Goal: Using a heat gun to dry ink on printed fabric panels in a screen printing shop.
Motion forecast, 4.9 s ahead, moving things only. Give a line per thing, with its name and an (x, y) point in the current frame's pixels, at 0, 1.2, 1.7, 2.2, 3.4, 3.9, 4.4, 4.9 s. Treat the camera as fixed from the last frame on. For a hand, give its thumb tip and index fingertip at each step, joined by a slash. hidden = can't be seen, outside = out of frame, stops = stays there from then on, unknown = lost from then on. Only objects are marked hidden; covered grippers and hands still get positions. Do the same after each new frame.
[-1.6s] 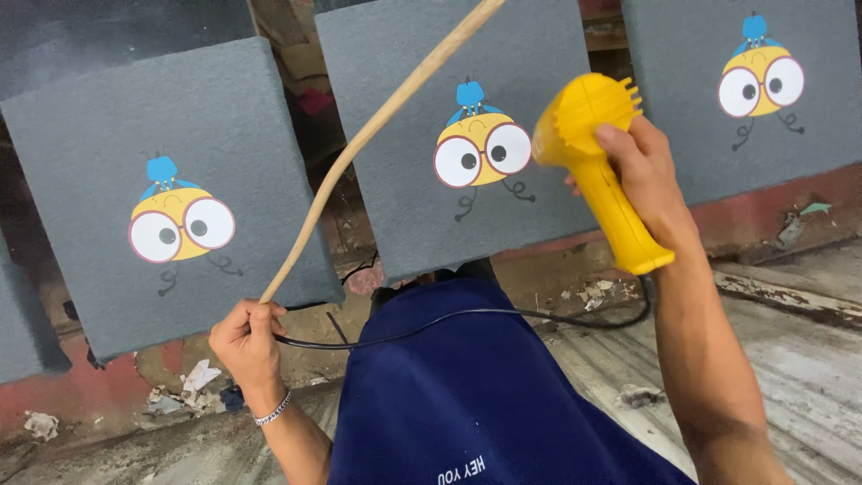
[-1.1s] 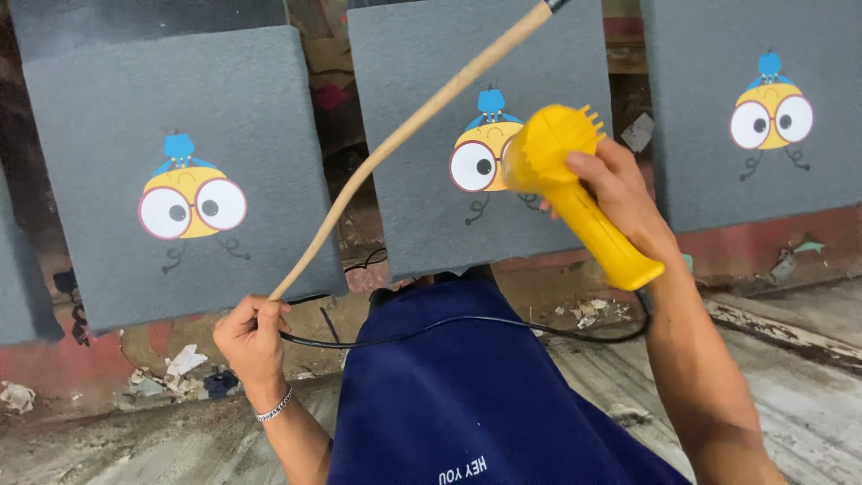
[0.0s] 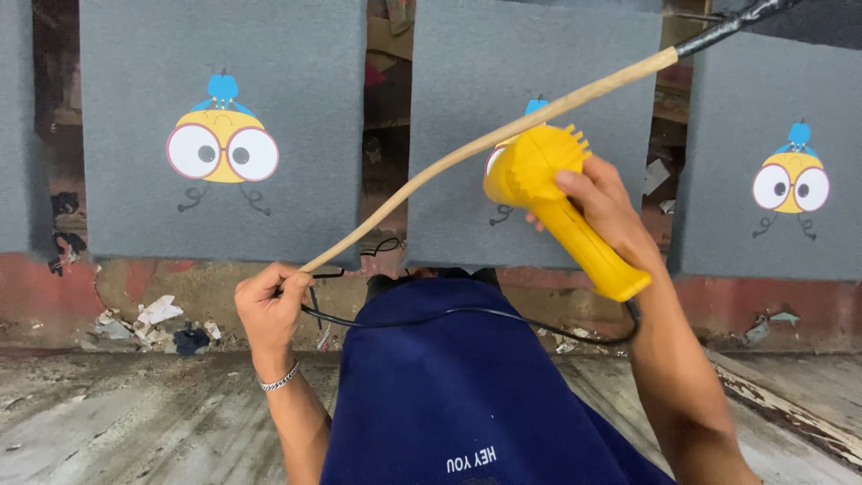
yellow heat gun: (555, 202) (569, 146) (556, 159) (579, 179) (155, 141) (153, 156) (155, 119) (224, 144)
tan stick-like rod with black power cord: (458, 156) (460, 153) (460, 158) (434, 190) (70, 146) (53, 117) (71, 115) (71, 120)
left hand: (309, 269)/(310, 287) (301, 269)/(300, 292) (300, 279)/(300, 301) (252, 274)/(248, 304) outside outside outside outside
right hand: (553, 175)/(540, 176) (570, 106)/(558, 110) (549, 124)/(543, 133) (599, 149)/(576, 143) (128, 105)/(166, 114) (132, 116)/(159, 130) (126, 78)/(172, 80) (203, 103)/(243, 106)

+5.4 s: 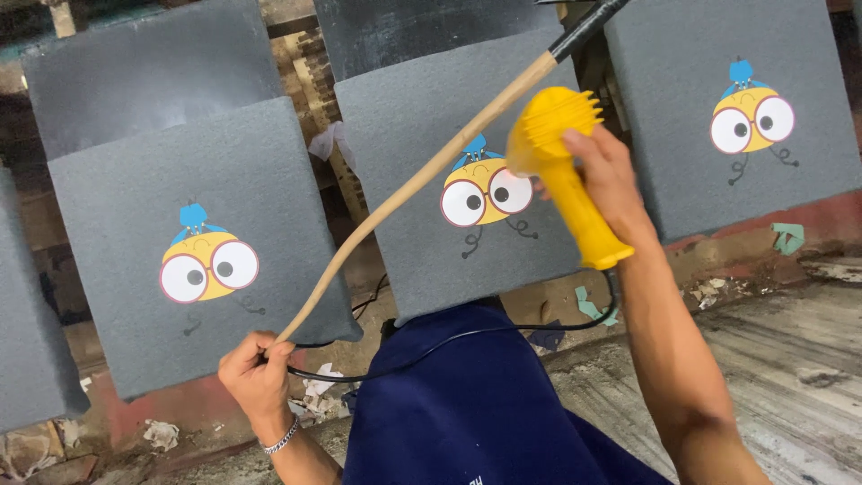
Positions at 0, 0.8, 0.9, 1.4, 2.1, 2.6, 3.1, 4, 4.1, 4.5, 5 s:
yellow heat gun: (560, 167) (566, 221) (579, 211) (592, 202) (562, 216) (576, 163) (561, 200) (515, 179) (533, 191) (495, 177) (537, 211)
tan stick-like rod with black power cord: (401, 197) (409, 195) (412, 192) (417, 198) (420, 193) (428, 201) (427, 193) (442, 215) (440, 213) (443, 215) (469, 209)
left hand: (290, 344)/(279, 362) (298, 340)/(286, 357) (301, 338)/(286, 355) (303, 340)/(293, 356) (308, 342)/(297, 362) (316, 348)/(296, 371) (319, 340)/(298, 364) (315, 359)/(301, 378) (310, 360)/(299, 378) (313, 355)/(303, 373) (322, 346)/(308, 375)
right hand: (562, 139)/(553, 134) (561, 196)/(554, 196) (579, 186)/(565, 186) (595, 170)/(583, 177) (566, 187)/(547, 190) (587, 131)/(562, 126) (570, 174)/(549, 171) (516, 153)/(502, 152) (525, 164)/(522, 167) (485, 151)/(494, 157) (522, 184)/(514, 183)

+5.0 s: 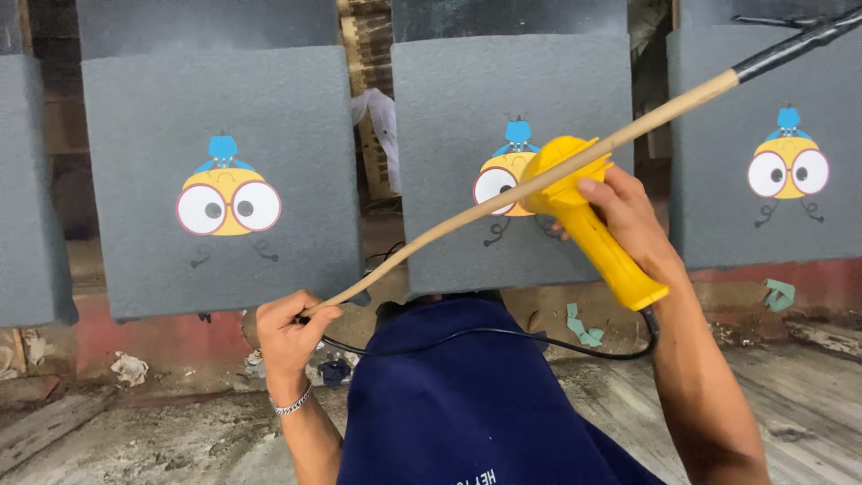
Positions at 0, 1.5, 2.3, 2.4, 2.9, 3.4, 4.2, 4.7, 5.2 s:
yellow heat gun: (582, 210) (567, 175) (583, 190) (540, 192) (214, 213) (153, 225) (195, 204) (184, 213) (192, 200)
tan stick-like rod with black power cord: (512, 195) (530, 200) (524, 261) (505, 301) (240, 378) (243, 282) (198, 225) (189, 217) (187, 223)
left hand: (340, 301)/(319, 327) (335, 307)/(317, 336) (343, 355)/(314, 364) (339, 371)/(288, 378) (62, 389)/outside outside outside outside outside
right hand: (575, 180)/(563, 179) (559, 149)/(556, 152) (624, 170)/(620, 163) (579, 157)/(512, 144) (191, 187)/(211, 177) (129, 194)/(159, 199) (185, 174)/(204, 197) (161, 182)/(193, 182) (175, 174)/(190, 164)

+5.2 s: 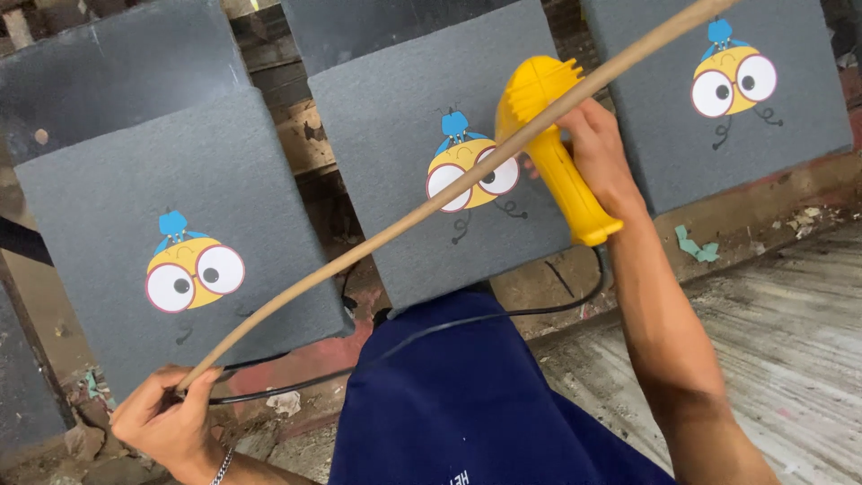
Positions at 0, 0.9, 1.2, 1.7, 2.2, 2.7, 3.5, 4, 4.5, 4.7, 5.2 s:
yellow heat gun: (550, 140) (574, 173) (558, 193) (564, 202) (562, 200) (519, 181) (473, 207) (458, 185) (451, 173) (468, 163) (466, 157)
tan stick-like rod with black power cord: (438, 202) (437, 200) (414, 198) (445, 194) (465, 192) (468, 192) (459, 214) (459, 215) (466, 208) (468, 208) (475, 199)
left hand: (213, 363)/(197, 376) (233, 350)/(213, 363) (232, 345)/(214, 360) (231, 353)/(212, 368) (229, 360)/(209, 377) (233, 365)/(205, 383) (244, 364)/(216, 390) (238, 365)/(216, 387) (243, 360)/(220, 384) (240, 364)/(213, 386) (245, 359)/(221, 382)
right hand: (547, 114)/(530, 110) (583, 142)/(569, 140) (565, 166)/(548, 170) (556, 174)/(550, 170) (559, 172)/(548, 168) (514, 162)/(504, 163) (455, 188)/(448, 182) (442, 159)/(443, 160) (443, 146)/(452, 155) (458, 136)/(466, 145) (464, 126)/(473, 139)

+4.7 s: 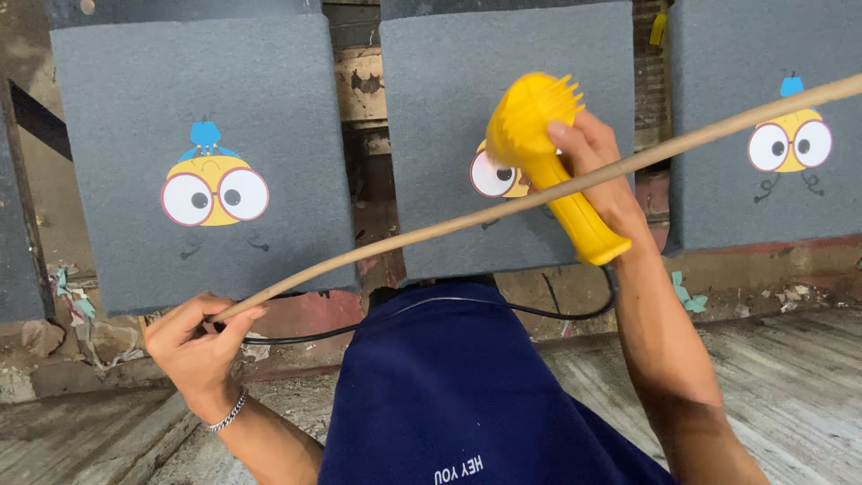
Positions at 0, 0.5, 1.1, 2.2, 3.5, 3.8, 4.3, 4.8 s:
yellow heat gun: (547, 159) (548, 153) (565, 203) (252, 220) (167, 210) (194, 205) (205, 201) (216, 210)
tan stick-like rod with black power cord: (523, 203) (532, 197) (531, 202) (259, 406) (97, 292) (140, 278) (142, 288) (166, 248)
left hand: (264, 302)/(232, 318) (270, 299)/(240, 315) (264, 305)/(232, 313) (69, 463)/(27, 458) outside outside outside outside
right hand: (548, 129)/(548, 140) (557, 121)/(559, 136) (567, 174)/(549, 174) (230, 204)/(243, 192) (148, 182)/(180, 192) (171, 177)/(200, 178) (185, 171)/(209, 171) (203, 180)/(234, 195)

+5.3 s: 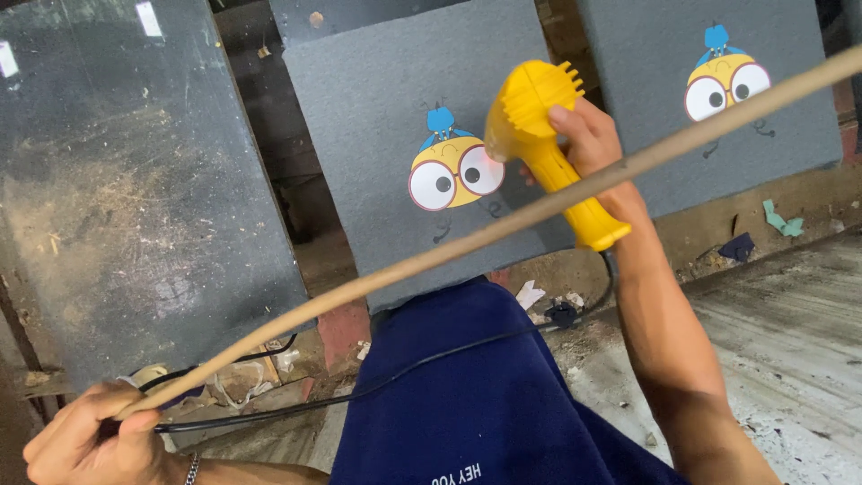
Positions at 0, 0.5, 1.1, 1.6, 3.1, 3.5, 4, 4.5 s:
yellow heat gun: (547, 145) (569, 165) (525, 199) (565, 185) (473, 205) (452, 193) (446, 153) (469, 151)
tan stick-like rod with black power cord: (478, 238) (479, 219) (474, 220) (473, 226) (446, 258) (446, 253) (449, 255) (460, 248)
left hand: (151, 414)/(143, 405) (160, 412)/(148, 398) (177, 392)/(160, 385) (185, 383)/(166, 383) (225, 393)/(190, 396) (229, 390)/(194, 391) (228, 394)/(187, 401) (228, 392)/(197, 391)
right hand: (548, 112)/(539, 111) (573, 132)/(560, 150) (516, 176)/(504, 171) (567, 157)/(563, 150) (455, 186)/(443, 177) (436, 171)/(426, 166) (442, 125)/(440, 123) (461, 121)/(463, 126)

